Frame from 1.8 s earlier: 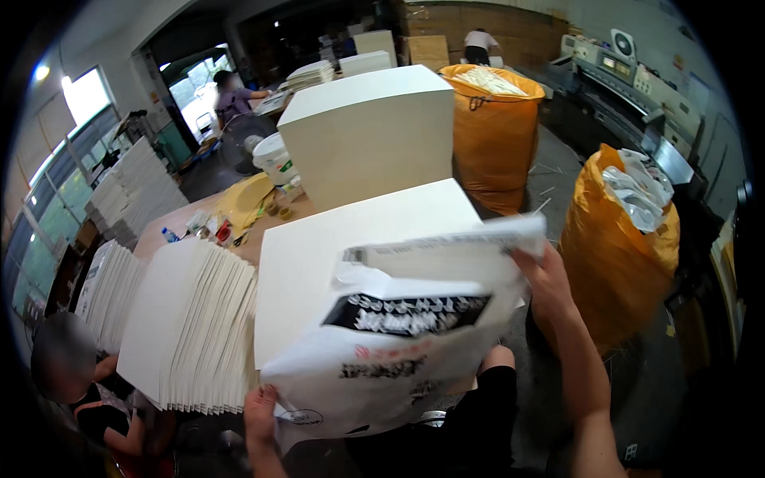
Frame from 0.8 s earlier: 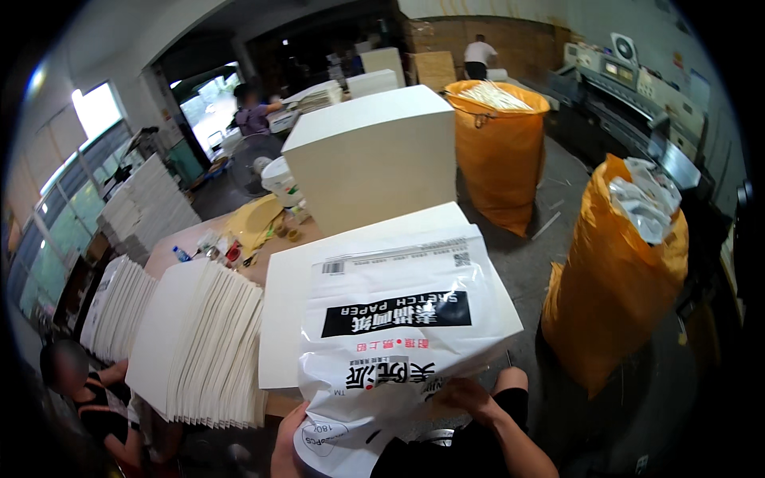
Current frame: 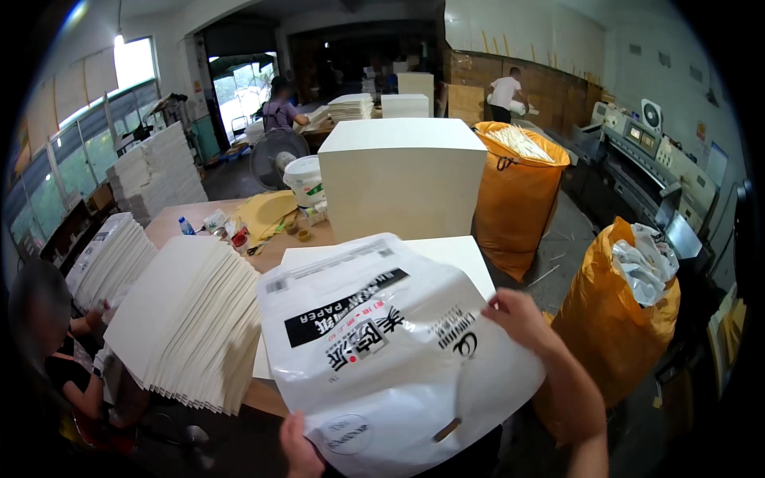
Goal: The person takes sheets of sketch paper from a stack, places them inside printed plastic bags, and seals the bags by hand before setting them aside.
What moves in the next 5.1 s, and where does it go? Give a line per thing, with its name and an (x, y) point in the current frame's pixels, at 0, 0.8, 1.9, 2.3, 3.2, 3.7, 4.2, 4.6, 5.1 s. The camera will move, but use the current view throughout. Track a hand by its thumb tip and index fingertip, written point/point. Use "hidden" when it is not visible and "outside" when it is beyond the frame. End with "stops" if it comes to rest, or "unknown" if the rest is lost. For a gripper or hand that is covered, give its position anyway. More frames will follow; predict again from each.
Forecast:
white printed sketch paper plastic bag: (388, 347) (412, 333) (376, 316) (375, 320) (367, 319) (372, 315) (364, 316) (376, 315) (376, 319)
left hand: (300, 415)/(307, 406) (406, 422)/(416, 415) (330, 388)/(342, 397) (311, 396)/(323, 402) (258, 377)/(272, 380) (266, 376)/(265, 358) (322, 379)/(313, 350) (327, 281)/(314, 266) (337, 265)/(326, 246)
right hand: (488, 311)/(493, 311) (514, 381)/(539, 361) (485, 347)/(485, 318) (492, 369)/(492, 346) (509, 343)/(504, 330) (509, 343)/(499, 332) (500, 347)/(490, 339) (474, 352)/(490, 337) (485, 356)/(489, 332)

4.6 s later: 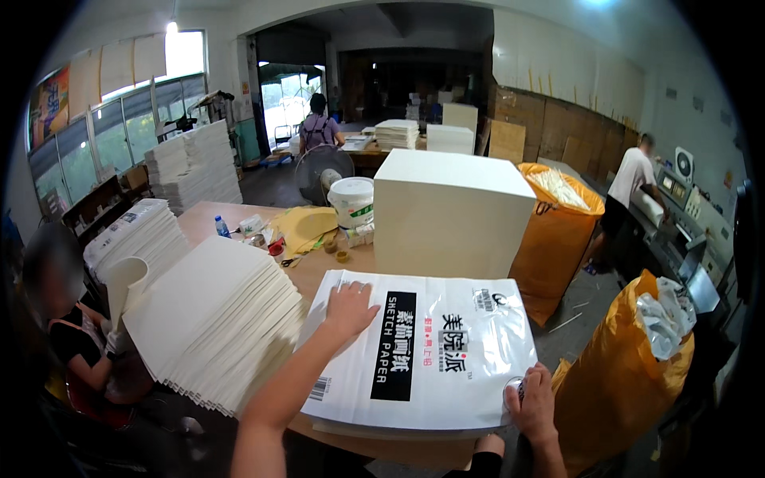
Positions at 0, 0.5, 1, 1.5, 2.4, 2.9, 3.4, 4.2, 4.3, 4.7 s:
white printed sketch paper plastic bag: (421, 349) (419, 352) (415, 351) (418, 349) (422, 349) (429, 354) (454, 365) (456, 397) stops
left hand: (373, 309)/(361, 293) (383, 294)/(372, 274) (381, 290)/(369, 271) (383, 283)/(373, 273) (383, 285)/(374, 272) (373, 286)/(368, 270) (376, 283)/(378, 272) (504, 455)/(497, 454) (501, 453)/(494, 453) (489, 438)/(486, 439)
right hand: (510, 391)/(526, 378) (520, 396)/(526, 373) (527, 395)/(529, 375) (532, 396)/(534, 376) (531, 399)/(534, 380) (537, 373)/(518, 381) (550, 390)/(553, 376) (493, 466)/(493, 459) (490, 466)/(493, 464) (513, 459)/(502, 464)

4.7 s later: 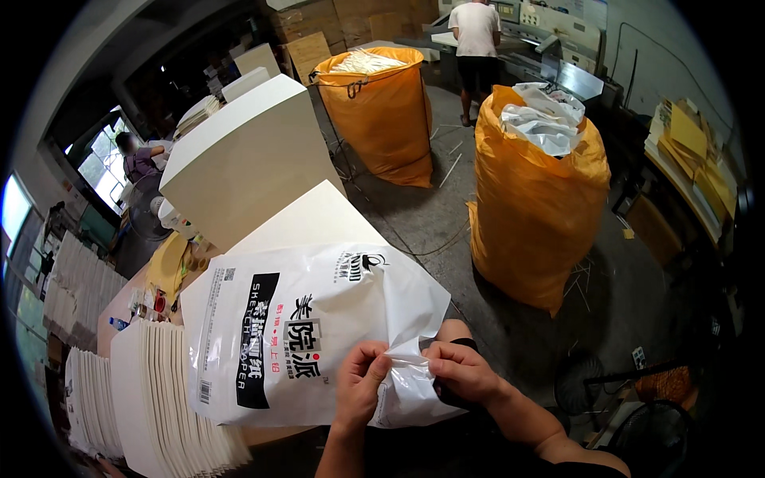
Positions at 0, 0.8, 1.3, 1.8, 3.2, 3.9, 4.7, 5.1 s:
white printed sketch paper plastic bag: (313, 337) (278, 337) (253, 314) (259, 294) (433, 280) (523, 99) (454, 92) (454, 92)
bunch of white sketch paper sheets: (305, 232) (305, 232) (305, 232) (305, 232) (305, 232) (305, 232) (305, 232) (274, 270)
left hand: (385, 357)/(387, 356) (426, 352)/(429, 355) (359, 321)/(367, 328) (381, 316)/(385, 321) (426, 337)/(435, 337) (337, 416)/(341, 412) (294, 297)/(296, 286) (301, 297)/(293, 276)
right hand: (433, 362)/(427, 372) (436, 355)/(435, 374) (405, 326)/(388, 337) (433, 318)/(415, 305) (465, 330)/(460, 320) (497, 232)/(496, 230) (382, 255)/(408, 263) (348, 217)/(357, 235)

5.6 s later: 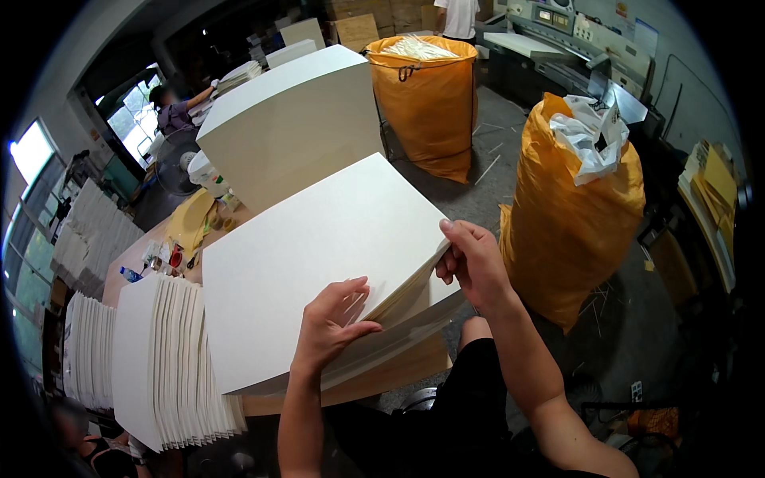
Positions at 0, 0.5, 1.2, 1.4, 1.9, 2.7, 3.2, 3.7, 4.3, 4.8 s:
bunch of white sketch paper sheets: (325, 263) (322, 265) (323, 265) (321, 265) (323, 264) (312, 263) (300, 264) (317, 259) stops
left hand: (383, 329)/(365, 279) (386, 323)/(379, 283) (386, 323)/(381, 285) (380, 323)/(375, 284) (384, 326)/(384, 289) (392, 316)/(389, 277) (378, 301)/(394, 280) (396, 317)/(390, 289) (386, 313)/(387, 284) (388, 315)/(395, 285)
right hand: (449, 219)/(455, 249) (439, 220)/(439, 249) (437, 222)/(441, 248) (442, 221)/(446, 250) (437, 221)/(446, 247) (405, 331)/(407, 298) (464, 268)/(486, 272) (436, 236)/(440, 254) stops

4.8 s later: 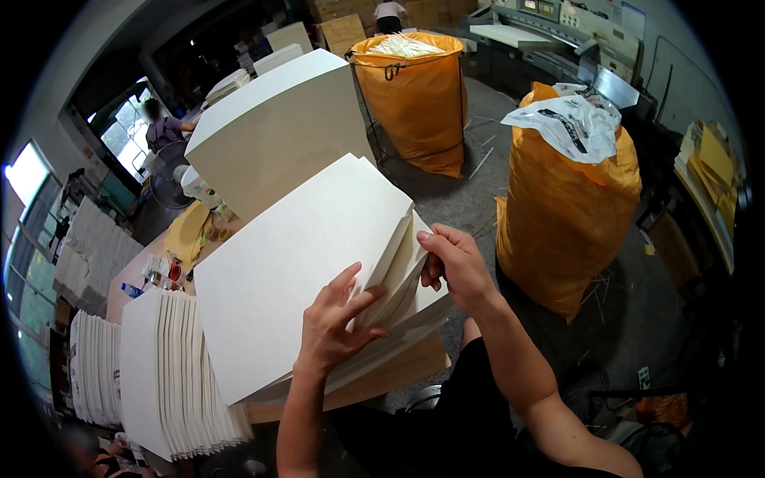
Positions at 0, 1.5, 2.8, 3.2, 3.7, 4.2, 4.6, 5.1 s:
left hand: (379, 319)/(382, 289) (372, 311)/(378, 285) (384, 325)/(401, 294) (385, 308)/(380, 273) (371, 298)/(394, 284) (393, 322)/(393, 284) (377, 312)/(392, 285) (390, 318)/(397, 288)
right hand: (423, 233)/(427, 255) (420, 239)/(435, 262) (406, 333)/(400, 308) (441, 296)/(446, 289) (422, 250)/(435, 263) (428, 241)/(435, 261) (441, 241)/(442, 264) (435, 238)/(439, 263)

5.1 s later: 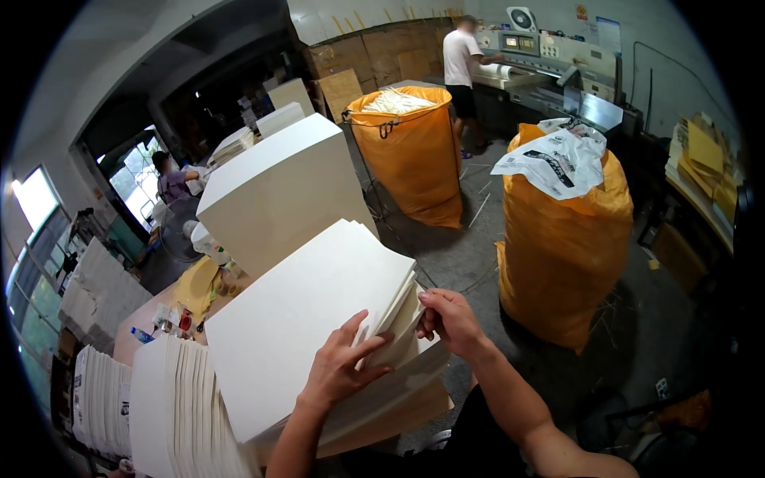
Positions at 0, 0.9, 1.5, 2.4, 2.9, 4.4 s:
bunch of white sketch paper sheets: (308, 320) (309, 318) (310, 317) (318, 316) (309, 341) (140, 408)
left hand: (388, 365)/(392, 338) (386, 369)/(390, 337) (381, 361)/(391, 339) (328, 391)/(325, 361) (282, 456)/(274, 450) (158, 477)/(158, 469)
right hand: (425, 292)/(430, 314) (425, 294)/(432, 315) (427, 293)/(433, 313) (394, 383)/(409, 361) (410, 372)/(412, 343) (155, 416)/(157, 407)

